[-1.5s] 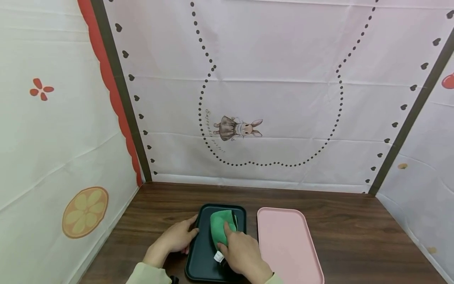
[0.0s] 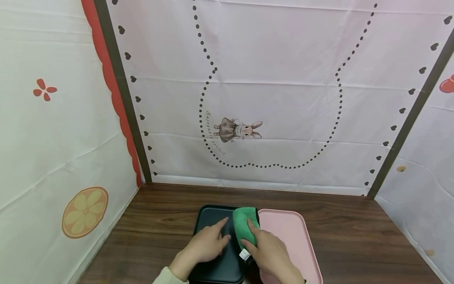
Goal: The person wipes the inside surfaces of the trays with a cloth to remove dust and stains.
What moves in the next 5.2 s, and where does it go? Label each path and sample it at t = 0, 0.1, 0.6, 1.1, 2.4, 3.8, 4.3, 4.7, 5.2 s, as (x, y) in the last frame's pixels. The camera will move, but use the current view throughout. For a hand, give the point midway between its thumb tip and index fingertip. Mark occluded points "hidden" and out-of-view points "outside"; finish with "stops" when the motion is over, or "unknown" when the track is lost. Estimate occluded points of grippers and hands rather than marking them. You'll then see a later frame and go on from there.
green cleaning cloth with black trim: (245, 226) (249, 227) (264, 229) (279, 230) (283, 238) (278, 238) (276, 238) (271, 238) (271, 237)
left hand: (222, 226) (225, 227) (238, 231) (250, 234) (250, 244) stops
right hand: (234, 229) (237, 230) (252, 232) (266, 232) (269, 243) (265, 242) (262, 242) stops

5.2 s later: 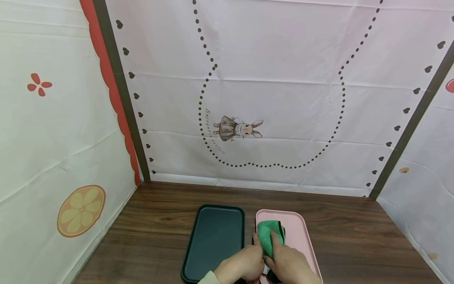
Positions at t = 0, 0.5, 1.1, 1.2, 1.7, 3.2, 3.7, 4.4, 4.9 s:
green cleaning cloth with black trim: (270, 238) (270, 239) (270, 239) (270, 239) (270, 238) (269, 228) (269, 227) stops
right hand: (259, 243) (252, 242) (251, 241) (251, 241) (251, 241) (252, 229) (252, 226) stops

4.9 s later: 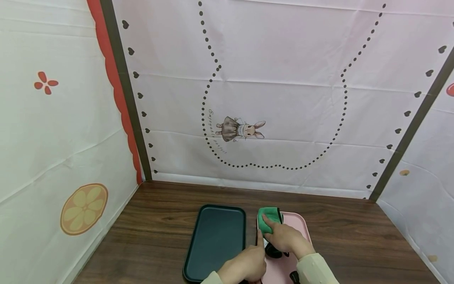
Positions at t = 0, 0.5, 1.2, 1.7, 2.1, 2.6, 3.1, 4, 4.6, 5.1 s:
green cleaning cloth with black trim: (270, 225) (270, 225) (272, 225) (277, 226) (281, 226) (285, 227) (290, 227) (291, 228) (293, 234) (294, 238)
right hand: (253, 224) (254, 224) (256, 224) (261, 224) (265, 224) (269, 225) (274, 226) (274, 228) (276, 234) (277, 239)

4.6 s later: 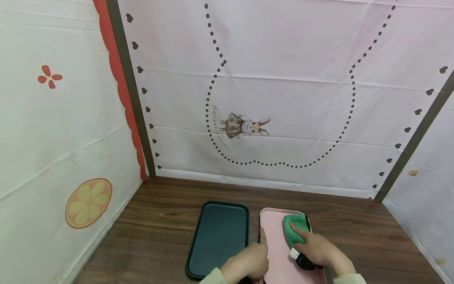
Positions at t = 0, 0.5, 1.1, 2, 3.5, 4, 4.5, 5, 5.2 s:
green cleaning cloth with black trim: (297, 233) (297, 237) (299, 242) (299, 248) (296, 248) (291, 248) (286, 247) (282, 247) (280, 247)
right hand: (279, 232) (280, 238) (281, 244) (281, 251) (278, 250) (271, 251) (267, 250) (264, 249) (262, 249)

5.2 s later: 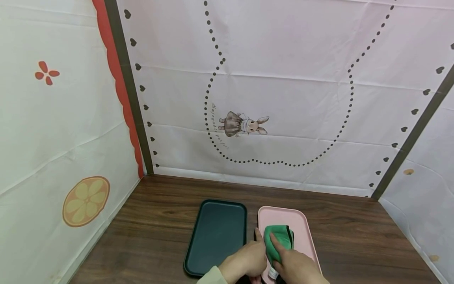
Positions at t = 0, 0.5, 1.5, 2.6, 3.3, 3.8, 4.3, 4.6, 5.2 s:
green cleaning cloth with black trim: (278, 245) (275, 243) (274, 242) (274, 238) (273, 234) (273, 230) (272, 227) (272, 226) (271, 223)
right hand: (260, 247) (257, 246) (255, 246) (256, 241) (256, 235) (256, 231) (256, 229) (255, 227) (255, 224)

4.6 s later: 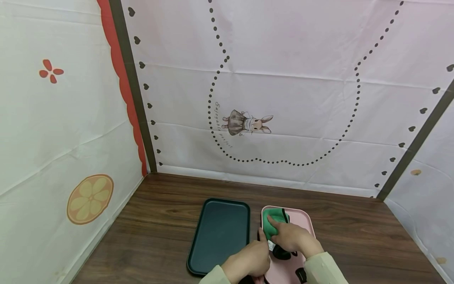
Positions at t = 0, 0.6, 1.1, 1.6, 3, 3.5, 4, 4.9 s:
green cleaning cloth with black trim: (275, 226) (275, 223) (275, 221) (275, 221) (279, 222) (285, 222) (289, 223) (295, 224)
right hand: (259, 226) (258, 224) (258, 221) (259, 221) (263, 221) (269, 221) (273, 221) (279, 222)

